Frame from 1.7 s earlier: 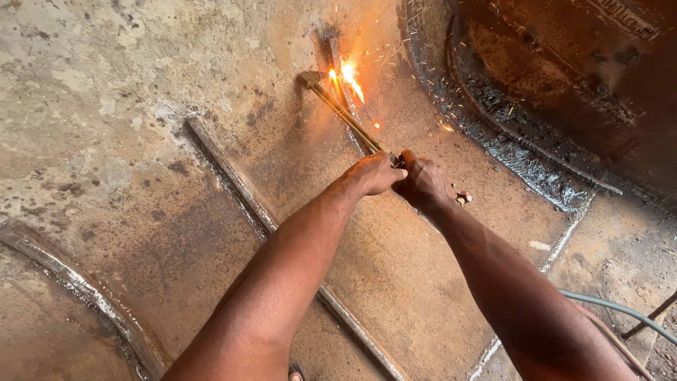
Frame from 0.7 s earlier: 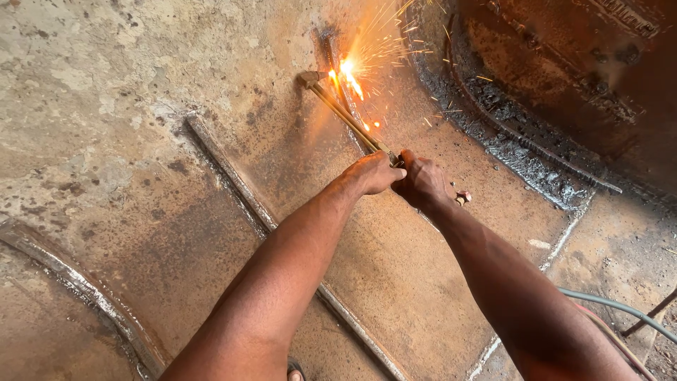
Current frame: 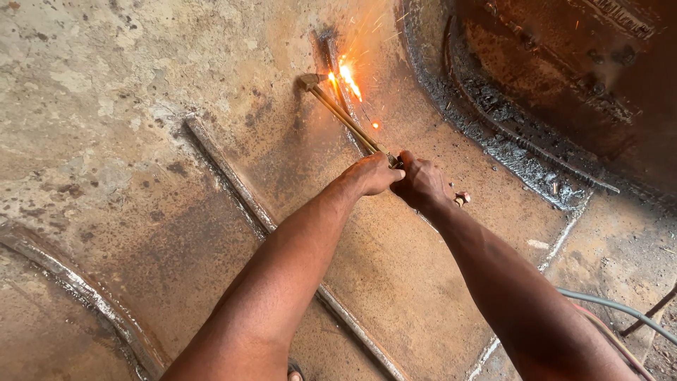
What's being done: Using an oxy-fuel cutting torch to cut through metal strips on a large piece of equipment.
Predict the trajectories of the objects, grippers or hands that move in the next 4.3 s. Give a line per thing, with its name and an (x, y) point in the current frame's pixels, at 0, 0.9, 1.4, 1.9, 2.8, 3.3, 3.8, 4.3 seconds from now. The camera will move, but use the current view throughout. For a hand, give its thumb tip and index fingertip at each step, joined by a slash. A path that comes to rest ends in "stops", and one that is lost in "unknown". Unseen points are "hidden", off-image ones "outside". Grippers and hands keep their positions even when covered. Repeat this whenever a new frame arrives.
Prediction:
brass cutting torch with hoses: (391, 160) (391, 160) (391, 160) (392, 161) (392, 161) (392, 160) (393, 159) (346, 149)
left hand: (399, 174)/(384, 183) (400, 174)/(384, 182) (400, 174)/(385, 184) (401, 175)/(386, 186) (401, 174)/(386, 186) (402, 174)/(387, 185) (401, 173)/(387, 184) (343, 129)/(338, 141)
right hand: (395, 180)/(403, 169) (396, 179)/(404, 169) (393, 178)/(404, 168) (393, 179)/(404, 167) (396, 179)/(404, 166) (397, 180)/(406, 165) (395, 178)/(407, 166) (359, 170)/(372, 127)

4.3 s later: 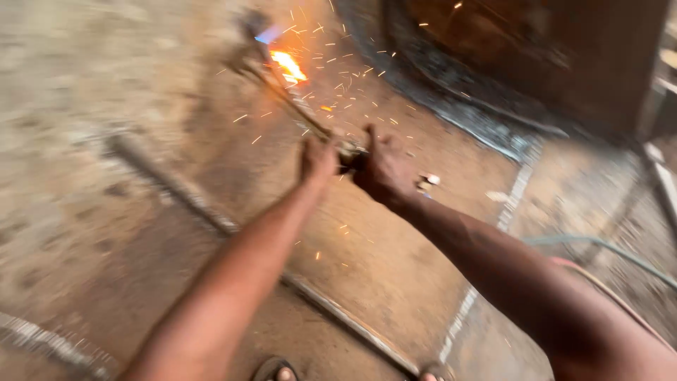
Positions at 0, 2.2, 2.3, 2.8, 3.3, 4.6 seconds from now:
brass cutting torch with hoses: (341, 151) (339, 186) (339, 186) (345, 192) (348, 202) (344, 192)
blue-handled screwdriver: hidden hidden (397, 0) outside outside (376, 62)
glowing chunk of slag: (289, 68) (289, 68) (289, 68) (289, 68) (307, 32) (381, 118)
left hand: (337, 131)/(332, 143) (335, 156)/(328, 164) (336, 158)/(326, 166) (340, 164)/(331, 169) stops

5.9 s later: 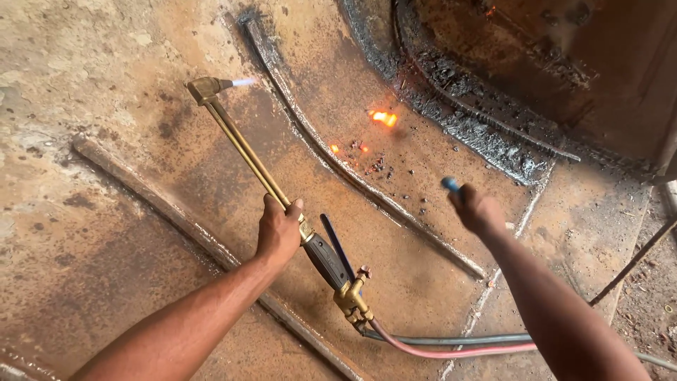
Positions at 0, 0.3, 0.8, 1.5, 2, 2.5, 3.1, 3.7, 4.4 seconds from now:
brass cutting torch with hoses: (305, 231) (302, 231) (303, 232) (301, 230) (307, 221) (330, 184) (342, 178) (349, 177) (350, 175)
blue-handled screwdriver: (449, 184) (415, 198) (448, 185) (454, 221) (402, 333) stops
glowing chunk of slag: (384, 117) (406, 112) stops
left hand: (299, 205)/(286, 207) (299, 203)/(286, 208) (298, 204)/(287, 207) (296, 199)/(282, 205) (302, 187)/(290, 191) (312, 153)/(300, 159) (330, 165)/(319, 162) (354, 177)/(331, 162) (352, 175)/(327, 156)
right hand: (449, 202)/(456, 210) (428, 210)/(433, 214) (443, 210)/(452, 219) (449, 234)/(455, 242) (390, 263)/(396, 233) (342, 220)/(344, 194) (355, 211)/(359, 162) (357, 205)/(368, 160) (358, 201)/(365, 163)

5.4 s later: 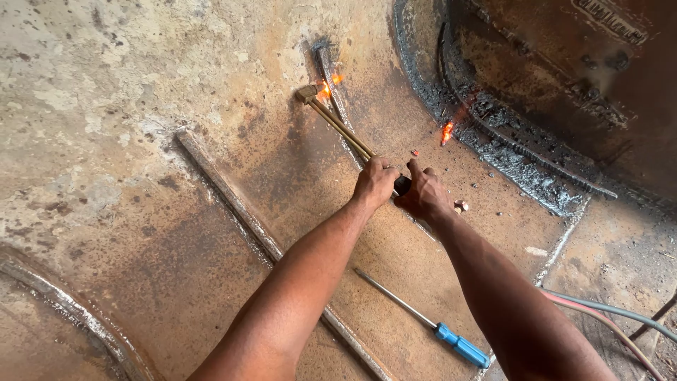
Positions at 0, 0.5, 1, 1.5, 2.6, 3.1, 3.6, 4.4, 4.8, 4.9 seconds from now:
right hand: (400, 201)/(408, 167) (402, 203)/(408, 169) (401, 203)/(410, 164) (403, 201)/(405, 170) (401, 202)/(411, 164) (400, 201)/(409, 170) (400, 199)/(405, 175) (400, 198)/(401, 178) stops

